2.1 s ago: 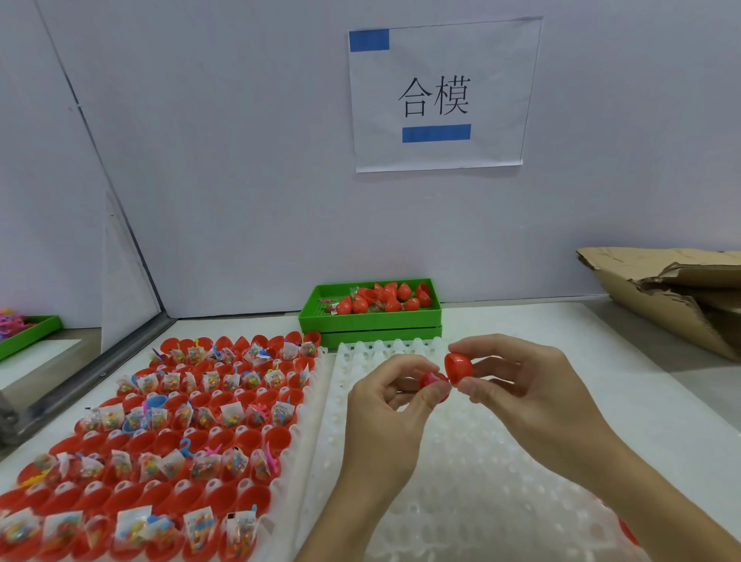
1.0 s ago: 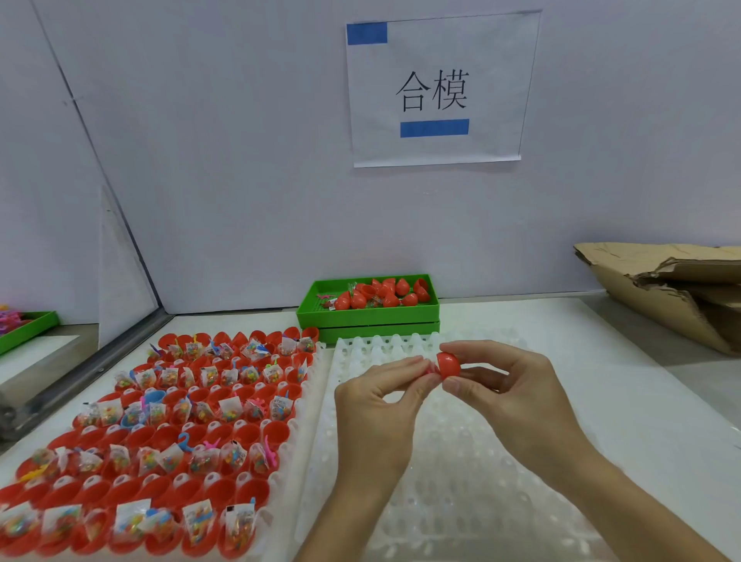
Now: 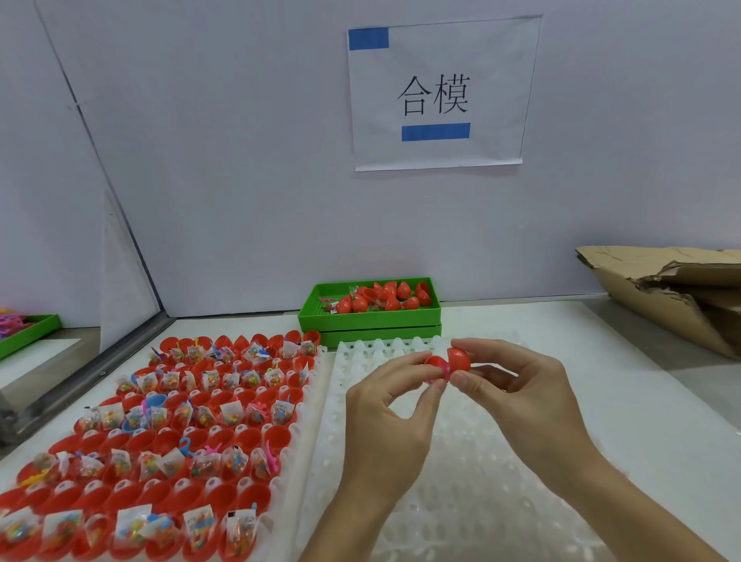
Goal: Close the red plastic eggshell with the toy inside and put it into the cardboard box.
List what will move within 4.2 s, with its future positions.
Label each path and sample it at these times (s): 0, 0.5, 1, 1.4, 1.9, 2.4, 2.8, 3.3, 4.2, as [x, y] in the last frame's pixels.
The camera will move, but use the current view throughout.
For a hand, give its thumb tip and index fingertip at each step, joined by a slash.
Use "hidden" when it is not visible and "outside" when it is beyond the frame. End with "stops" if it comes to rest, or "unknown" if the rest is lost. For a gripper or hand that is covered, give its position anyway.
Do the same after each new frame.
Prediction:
red plastic eggshell with toy: [448, 364] [440, 372] [444, 370] [435, 371] [441, 370] [441, 376] [442, 382] [443, 394] [433, 379]
left hand: [442, 378]/[449, 362] [437, 373]/[431, 357] [444, 380]/[442, 353] [442, 376]/[433, 350] [448, 379]/[443, 351] [445, 384]/[441, 359] [446, 387]/[442, 363] [444, 404]/[448, 379] [444, 385]/[437, 361]
right hand: [450, 378]/[451, 344] [442, 391]/[442, 355] [446, 386]/[446, 352] [446, 387]/[441, 353] [447, 383]/[447, 356] [445, 389]/[455, 374] [450, 394]/[454, 385] [456, 406]/[453, 399] [450, 389]/[434, 361]

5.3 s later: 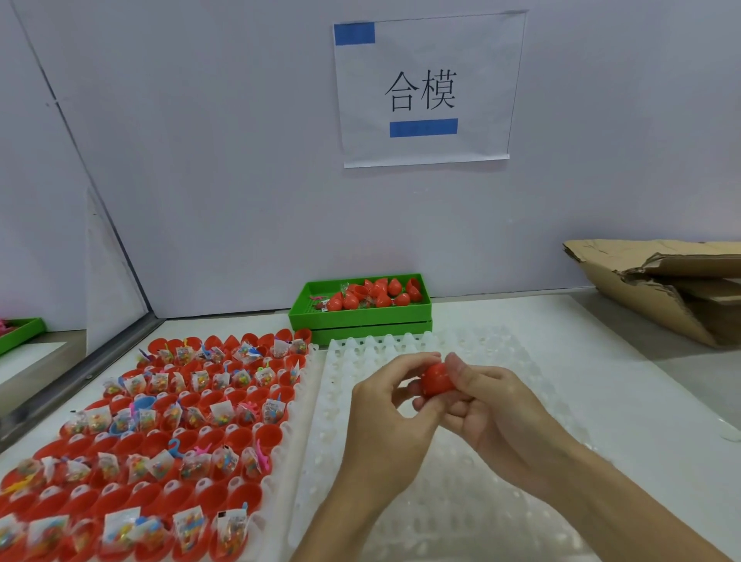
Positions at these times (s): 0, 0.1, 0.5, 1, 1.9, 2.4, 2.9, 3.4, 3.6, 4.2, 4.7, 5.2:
red plastic eggshell with toy: [437, 379] [436, 377] [420, 366] [451, 371] [436, 386] [435, 383] [437, 378] [439, 379] [443, 375] [424, 372] [426, 371] [440, 377]
left hand: [450, 393]/[447, 358] [448, 391]/[449, 366] [443, 367]/[428, 367] [448, 386]/[436, 337] [449, 395]/[446, 364] [441, 396]/[447, 358] [436, 383]/[442, 349] [454, 384]/[437, 350] [469, 391]/[446, 351] [431, 385]/[428, 362] [441, 382]/[422, 349] [449, 403]/[437, 348]
right hand: [448, 357]/[415, 385] [449, 348]/[407, 383] [437, 367]/[432, 350] [436, 396]/[430, 344] [439, 371]/[407, 384] [444, 367]/[405, 383] [436, 357]/[406, 378] [428, 374]/[412, 389] [443, 369]/[421, 387] [444, 360]/[429, 360] [437, 371]/[438, 361] [428, 380]/[420, 371]

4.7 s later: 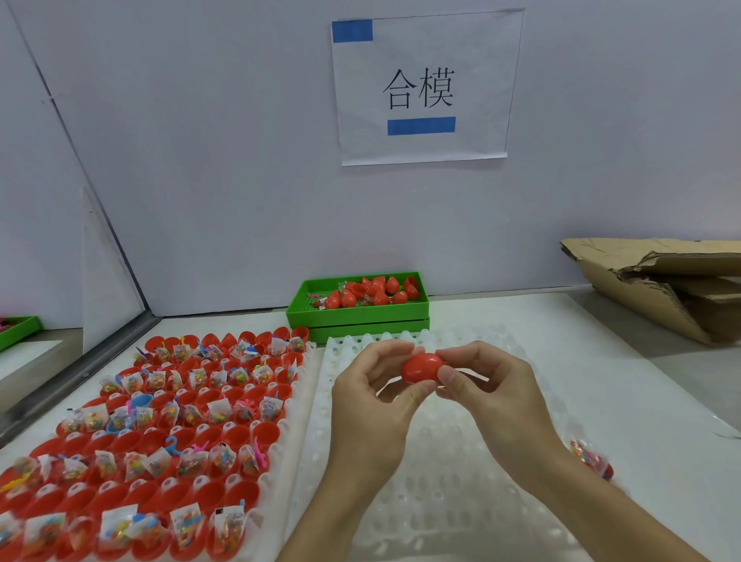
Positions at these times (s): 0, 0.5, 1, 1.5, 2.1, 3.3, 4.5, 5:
red plastic eggshell with toy: [423, 369] [437, 374] [434, 374] [442, 360] [436, 372] [434, 373] [450, 333] [579, 235]
left hand: [438, 379]/[419, 346] [445, 401]/[434, 346] [451, 385]/[459, 358] [447, 366]/[427, 342] [441, 386]/[439, 352] [424, 363]/[444, 367] [434, 375]/[429, 335] [422, 372]/[426, 346]
right hand: [434, 369]/[435, 359] [425, 377]/[417, 369] [436, 389]/[409, 375] [432, 380]/[423, 337] [438, 369]/[415, 368] [433, 397]/[419, 347] [444, 331]/[449, 318] [577, 232]/[584, 235]

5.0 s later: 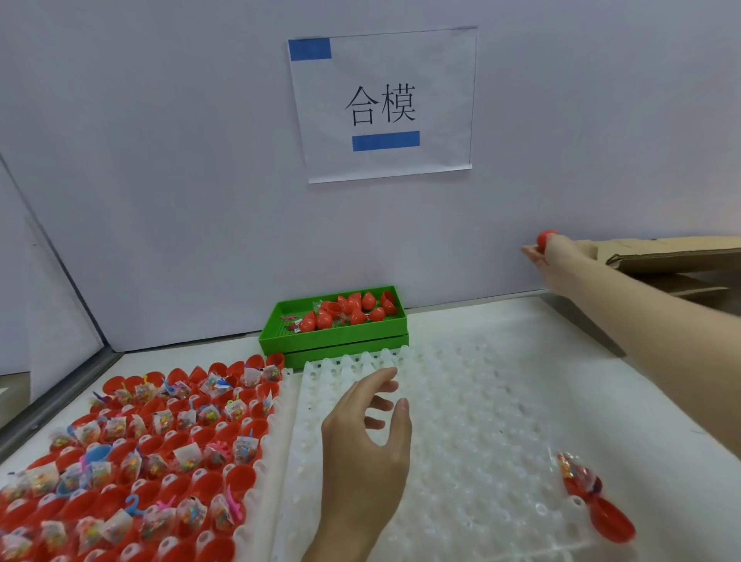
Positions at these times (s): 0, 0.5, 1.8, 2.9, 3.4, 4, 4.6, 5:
red plastic eggshell with toy: [546, 241] [590, 253] hidden hidden hidden hidden hidden hidden
red plastic eggshell with toy: [593, 499] [593, 499] [593, 499] [599, 496] [485, 485] [437, 448] [425, 439] [427, 441]
left hand: [403, 396]/[406, 370] [403, 396]/[412, 374] [419, 431]/[426, 423] [422, 433]/[428, 419] [507, 495]/[477, 414] [466, 435]/[434, 413] [461, 432]/[431, 409] [460, 433]/[433, 411]
right hand: [544, 238]/[551, 241] [544, 262]/[560, 254] [577, 454]/[569, 455] [556, 465]/[560, 456] [465, 438]/[472, 445] [437, 394]/[444, 404] [468, 382]/[473, 393] [456, 389]/[459, 394]

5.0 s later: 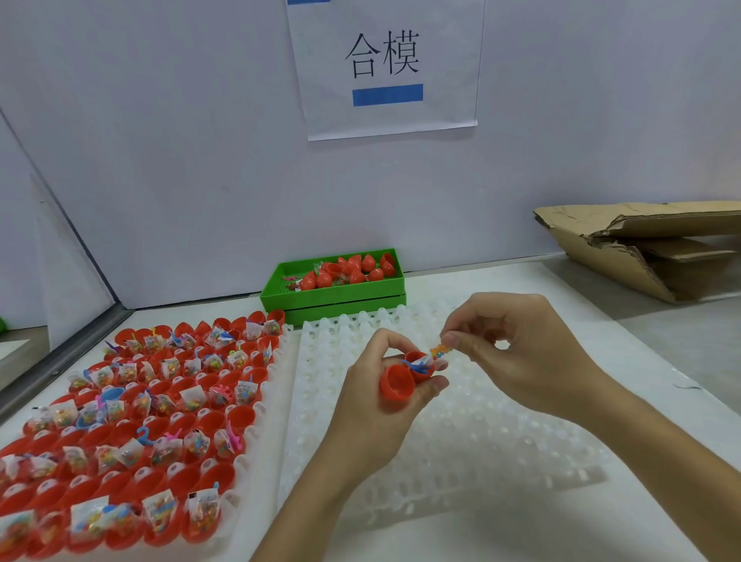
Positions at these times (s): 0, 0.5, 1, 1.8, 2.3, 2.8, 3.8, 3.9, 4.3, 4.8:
red plastic eggshell with toy: [406, 377] [411, 380] [413, 383] [411, 379] [411, 378] [411, 383] [403, 357] [407, 353] [398, 346] [402, 345]
left hand: [445, 378]/[420, 358] [452, 383]/[425, 359] [452, 385]/[428, 359] [449, 384]/[426, 359] [445, 377]/[424, 361] [450, 387]/[429, 362] [429, 366]/[414, 350] [422, 352]/[419, 346] [399, 339]/[399, 334] [392, 339]/[413, 341]
right hand: [442, 337]/[444, 340] [436, 344]/[434, 346] [434, 353]/[427, 363] [433, 359]/[415, 363] [430, 375]/[408, 327] [424, 370]/[424, 368] [430, 353]/[424, 355] [431, 349]/[426, 349] [434, 350]/[415, 348] [422, 353]/[422, 338]

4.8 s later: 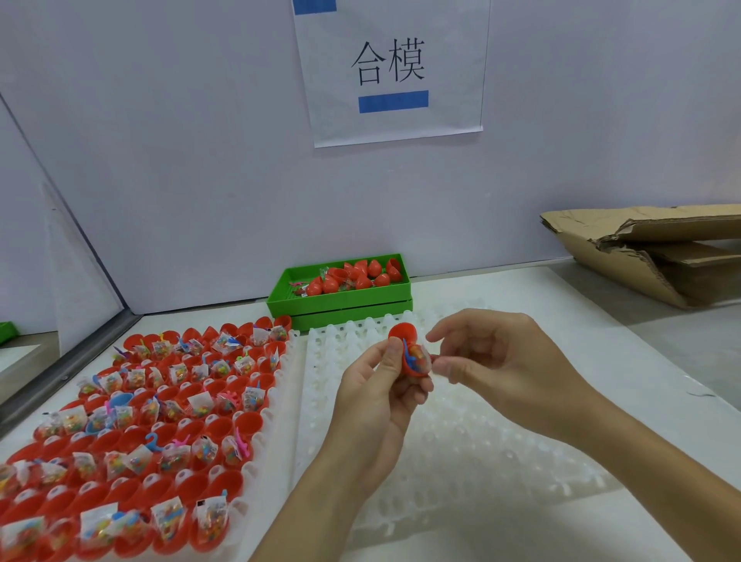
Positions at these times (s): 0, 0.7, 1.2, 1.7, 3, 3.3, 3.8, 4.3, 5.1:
red plastic eggshell with toy: [410, 351] [429, 341] [430, 339] [432, 345] [427, 358] [427, 356] stops
left hand: [400, 345]/[421, 347] [399, 347]/[423, 346] [419, 345]/[420, 338] [419, 362]/[428, 334] [399, 353]/[419, 352] [401, 351]/[410, 354] [403, 347]/[421, 354] [402, 342]/[418, 348] [416, 348]/[420, 354]
right hand: [431, 360]/[431, 345] [443, 341]/[441, 321] [435, 357]/[436, 316] [442, 358]/[434, 321] [435, 377]/[426, 341] [432, 372]/[427, 338] stops

